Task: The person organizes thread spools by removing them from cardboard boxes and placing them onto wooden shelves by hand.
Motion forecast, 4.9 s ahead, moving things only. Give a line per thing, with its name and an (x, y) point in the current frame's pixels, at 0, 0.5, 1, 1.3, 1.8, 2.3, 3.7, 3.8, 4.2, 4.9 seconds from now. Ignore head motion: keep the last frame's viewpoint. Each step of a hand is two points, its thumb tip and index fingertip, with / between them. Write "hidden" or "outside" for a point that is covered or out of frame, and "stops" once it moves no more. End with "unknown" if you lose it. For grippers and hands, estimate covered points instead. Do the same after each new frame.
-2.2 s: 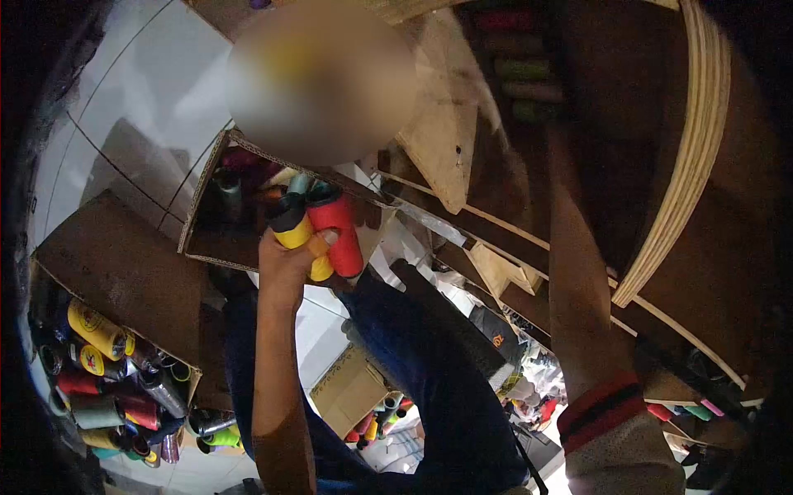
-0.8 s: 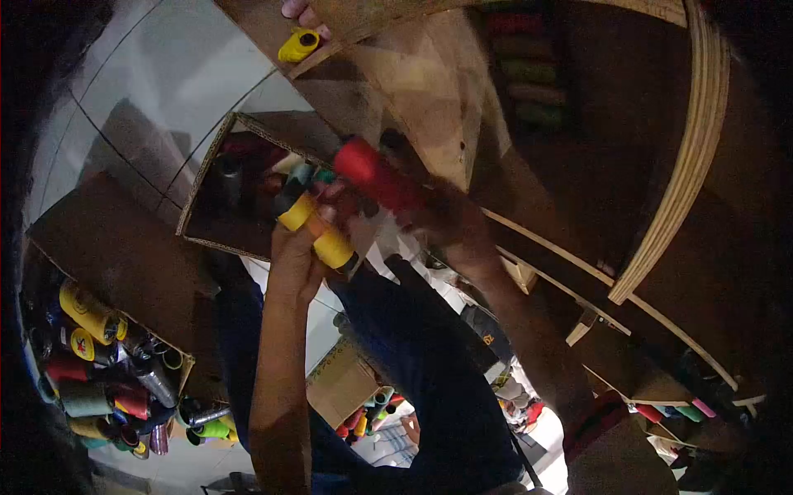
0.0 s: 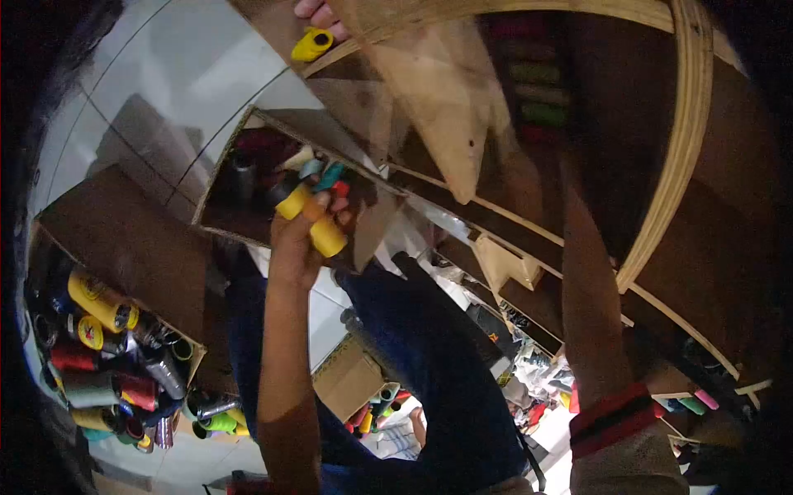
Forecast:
yellow thread spool: (310, 219) (315, 220) (298, 225) (307, 217) (308, 219) (303, 209) (312, 198) (309, 201) (306, 202) (352, 191)
left hand: (324, 197)/(316, 181) (325, 202)/(325, 180) (305, 201)/(303, 188) (290, 189)/(309, 182) (276, 199)/(314, 180) (273, 189)/(303, 176) (298, 180)/(301, 186) (298, 182)/(298, 186) (288, 185)/(298, 189) (288, 181)/(272, 166)
right hand: (548, 123)/(559, 123) (368, 193)/(356, 196) (386, 166)/(375, 162) (398, 180)/(377, 177) (333, 182)/(321, 200) (353, 169)/(338, 173) (321, 219)/(323, 169) (322, 221)/(323, 177) (322, 218)/(330, 179) (388, 196)/(390, 182)

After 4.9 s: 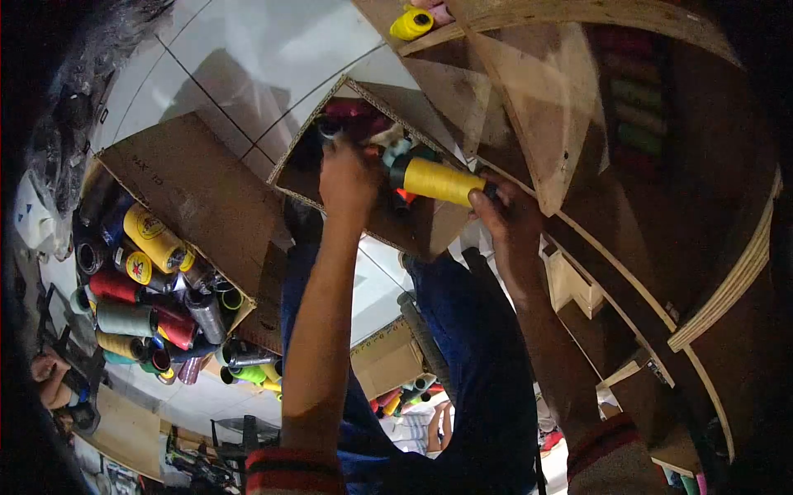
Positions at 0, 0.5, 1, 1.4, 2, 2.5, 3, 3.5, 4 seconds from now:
yellow thread spool: (441, 182) (490, 198) (588, 109) (609, 30) (607, 22) stops
gray-green thread spool: (330, 134) (354, 149) (382, 169) (408, 187) (470, 246) (474, 209) (616, 44) stops
purple thread spool: hidden hidden hidden (406, 276) (440, 334) (438, 291) (431, 287) (438, 279) (460, 240)
left hand: (373, 157)/(359, 138) (335, 148)/(333, 121) (341, 155)/(351, 128) (397, 214)/(377, 158) (448, 267)/(446, 243) (447, 233)/(446, 201) (436, 223)/(445, 199) (435, 213)/(445, 197) (419, 196)/(427, 189)
right hand: (478, 195)/(481, 180) (517, 216)/(523, 201) (614, 135)/(621, 120) (606, 50)/(614, 36) (606, 50)/(604, 29) (504, 241)/(511, 183) (624, 47)/(630, 39) (607, 58)/(615, 49) (459, 266)/(465, 229)

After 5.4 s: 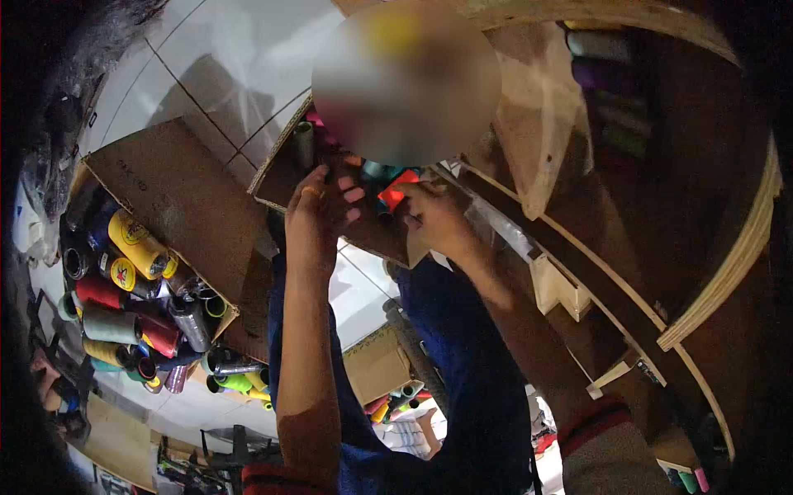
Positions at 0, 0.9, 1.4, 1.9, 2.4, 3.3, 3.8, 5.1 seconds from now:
neon orange thread spool: (398, 189) (416, 178) (461, 232) (491, 229) (464, 256) (565, 136) (628, 136) (611, 105)
white thread spool: hidden hidden (407, 175) (460, 174) (411, 224) (393, 219) (388, 215) (516, 171)
teal thread spool: (382, 174) (397, 165) (394, 247) (355, 200) (392, 171) (375, 162) (371, 160) (371, 186)
left hand: (314, 176)/(328, 170) (301, 173)/(316, 167) (352, 180)/(365, 170) (385, 189)/(367, 177) (419, 237)/(387, 165) (395, 221)/(362, 161) (391, 217)/(358, 158) (384, 191)/(351, 155)
right hand: (409, 208)/(403, 190) (374, 198)/(366, 193) (426, 202)/(417, 167) (480, 187)/(462, 168) (414, 216)/(417, 193) (581, 156)/(575, 147) (611, 132)/(606, 121) (510, 191)/(491, 169)

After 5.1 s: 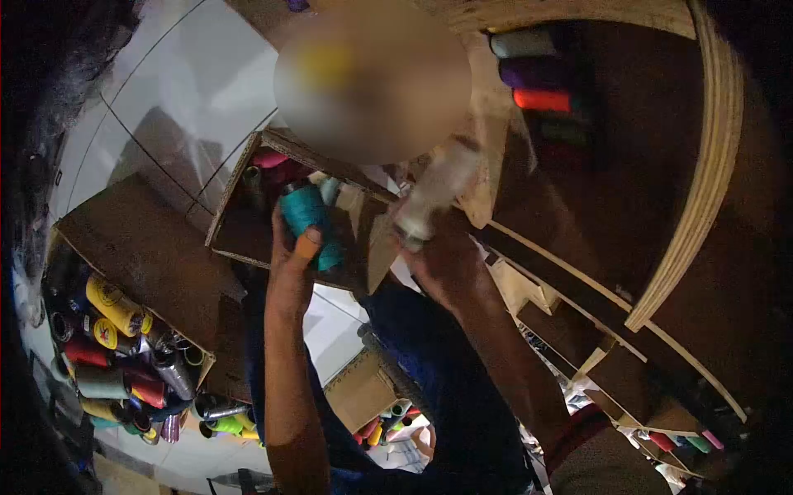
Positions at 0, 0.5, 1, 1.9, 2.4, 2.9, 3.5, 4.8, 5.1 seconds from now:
white thread spool: (436, 192) (549, 123) stops
teal thread spool: (310, 226) (308, 228) (311, 229) (540, 164) (554, 141) stops
maroon thread spool: (285, 174) (285, 174) (285, 174) (285, 174) (285, 174) (285, 174) (285, 174) (541, 193) (551, 171)
cream thread spool: hidden hidden hidden hidden (308, 179) (308, 179) hidden (303, 235) (315, 237)
left hand: (318, 231)/(290, 198) (324, 235)/(288, 202) (315, 227)/(297, 198) (327, 227)/(297, 198) (328, 227)/(298, 200) (332, 246)/(330, 236) (302, 238)/(297, 226) (304, 223)/(305, 214) (317, 225)/(313, 217)
right hand: (437, 210)/(420, 191) (533, 116)/(533, 114) (522, 125)/(530, 122) (554, 169)/(567, 162) (558, 136)/(566, 138) (337, 228)/(331, 206) (320, 183)/(321, 162) (533, 204)/(557, 182) (547, 170)/(567, 160)

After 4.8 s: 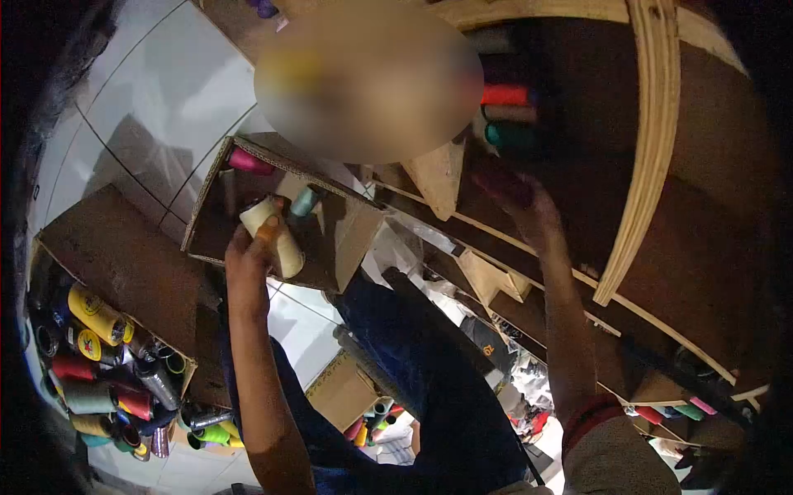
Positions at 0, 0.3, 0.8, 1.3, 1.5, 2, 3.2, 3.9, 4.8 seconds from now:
maroon thread spool: (502, 183) (513, 163) (512, 158) stops
cream thread spool: (274, 236) (285, 237) (291, 235) (370, 219) (480, 179) (497, 179) stops
brown thread spool: hidden hidden hidden hidden hidden hidden (259, 216) (403, 237) (487, 198)
dull orange thread spool: (268, 202) (268, 202) (268, 202) (268, 202) (268, 202) (268, 202) (257, 199) (291, 229) (302, 234)
left hand: (274, 222)/(274, 214) (286, 223)/(283, 217) (291, 222)/(287, 215) (334, 233)/(325, 214) (336, 231)/(315, 212) (324, 232)/(309, 217) (253, 245)/(254, 238) (277, 216)/(281, 214) (287, 219)/(296, 217)
right hand: (493, 193)/(516, 171) (508, 161)/(528, 151) (513, 158)/(531, 142) (403, 234)/(415, 213) (493, 195)/(504, 186) (511, 190)/(523, 182) (257, 232)/(256, 199) (401, 237)/(395, 209) (454, 216)/(467, 188)

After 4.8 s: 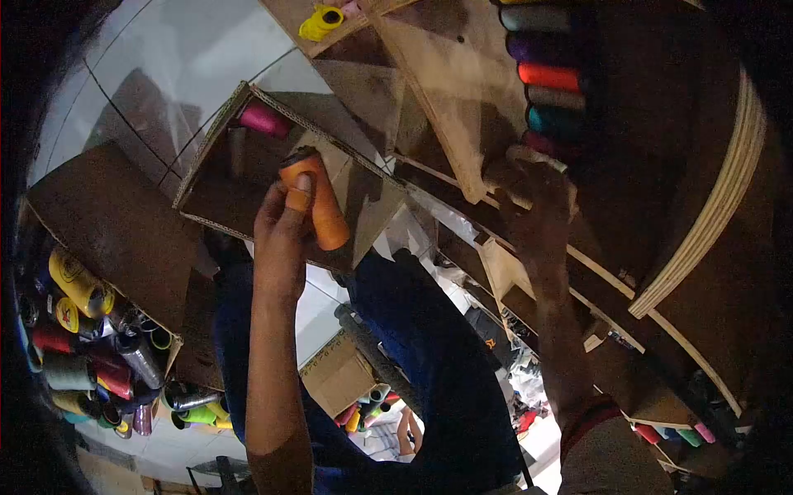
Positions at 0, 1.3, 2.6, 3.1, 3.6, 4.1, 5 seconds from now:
dull orange thread spool: (317, 200) (547, 137) stops
light blue thread spool: (326, 163) (326, 163) (250, 180) (226, 190) (234, 174) (314, 173) (303, 173)
bright pink thread spool: (265, 120) (265, 120) (265, 120) (282, 147) (308, 186) (373, 187) (543, 106)
slim pale yellow-green thread spool: (238, 151) (238, 151) hidden hidden (313, 239) (337, 223) (327, 227)
left hand: (302, 178)/(312, 179) (381, 223)/(364, 176) (258, 178)/(236, 181) (249, 174)/(242, 183) (268, 169)/(247, 175) (367, 226)/(324, 169) (353, 228)/(311, 170)
right hand: (494, 200)/(512, 170) (562, 144)/(574, 141) (286, 166)/(282, 167) (269, 189)/(282, 168) (289, 227)/(301, 181) (367, 176)/(367, 163) (551, 106)/(573, 95)

